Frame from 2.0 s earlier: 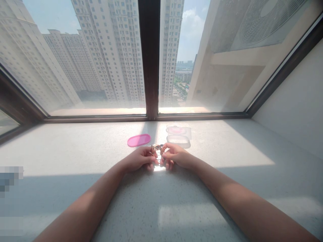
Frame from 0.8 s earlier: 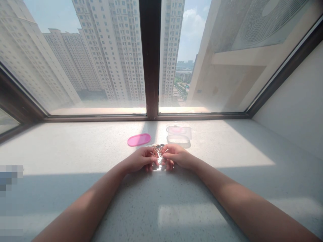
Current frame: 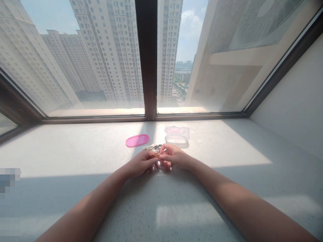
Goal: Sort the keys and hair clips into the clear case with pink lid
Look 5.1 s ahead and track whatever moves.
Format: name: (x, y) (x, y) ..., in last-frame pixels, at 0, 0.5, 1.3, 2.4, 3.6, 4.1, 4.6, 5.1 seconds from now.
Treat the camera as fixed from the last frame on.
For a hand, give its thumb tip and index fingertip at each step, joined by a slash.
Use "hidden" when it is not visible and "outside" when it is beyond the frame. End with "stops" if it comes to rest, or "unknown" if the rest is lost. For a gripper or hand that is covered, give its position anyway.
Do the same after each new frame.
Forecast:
small brown hair clip: (155, 156) (157, 153) (158, 153) (176, 124) hidden (175, 137) hidden hidden
small brown hair clip: (158, 155) (159, 152) (159, 152) (177, 122) hidden (175, 137) hidden hidden
left hand: (161, 160)/(160, 166) (162, 155)/(162, 161) (160, 156)/(158, 165) (157, 149)/(158, 146) (154, 147)/(157, 152) (149, 144)/(152, 149) (148, 145)/(147, 151) (143, 145)/(143, 147)
right hand: (159, 157)/(162, 155) (159, 158)/(165, 159) (159, 162)/(153, 147) (182, 126)/(181, 126) (179, 142)/(178, 144) (182, 141)/(178, 143) (181, 139)/(178, 141) (182, 142)/(178, 137)

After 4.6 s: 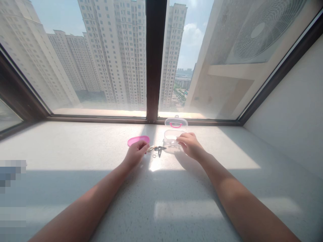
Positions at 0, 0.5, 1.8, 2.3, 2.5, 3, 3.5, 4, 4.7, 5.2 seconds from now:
long gold hair clip: (150, 150) (150, 150) (146, 150) (151, 150) (153, 151) (151, 149) (151, 152) (155, 154) stops
long gold hair clip: (152, 148) (152, 148) (151, 148) (158, 147) (159, 151) (163, 151) (161, 150) (160, 154) stops
left hand: (149, 145)/(148, 151) (144, 145)/(144, 147) (147, 152)/(148, 151) (158, 153)/(156, 152) (159, 154)/(158, 153) (156, 149)/(152, 153) (156, 161)/(155, 159) stops
right hand: (180, 142)/(176, 144) (180, 144)/(176, 140) (166, 152)/(161, 148) (158, 150)/(154, 152) (160, 148)/(158, 152) (159, 157)/(158, 156) (159, 158)/(157, 154) (160, 164)/(159, 160) stops

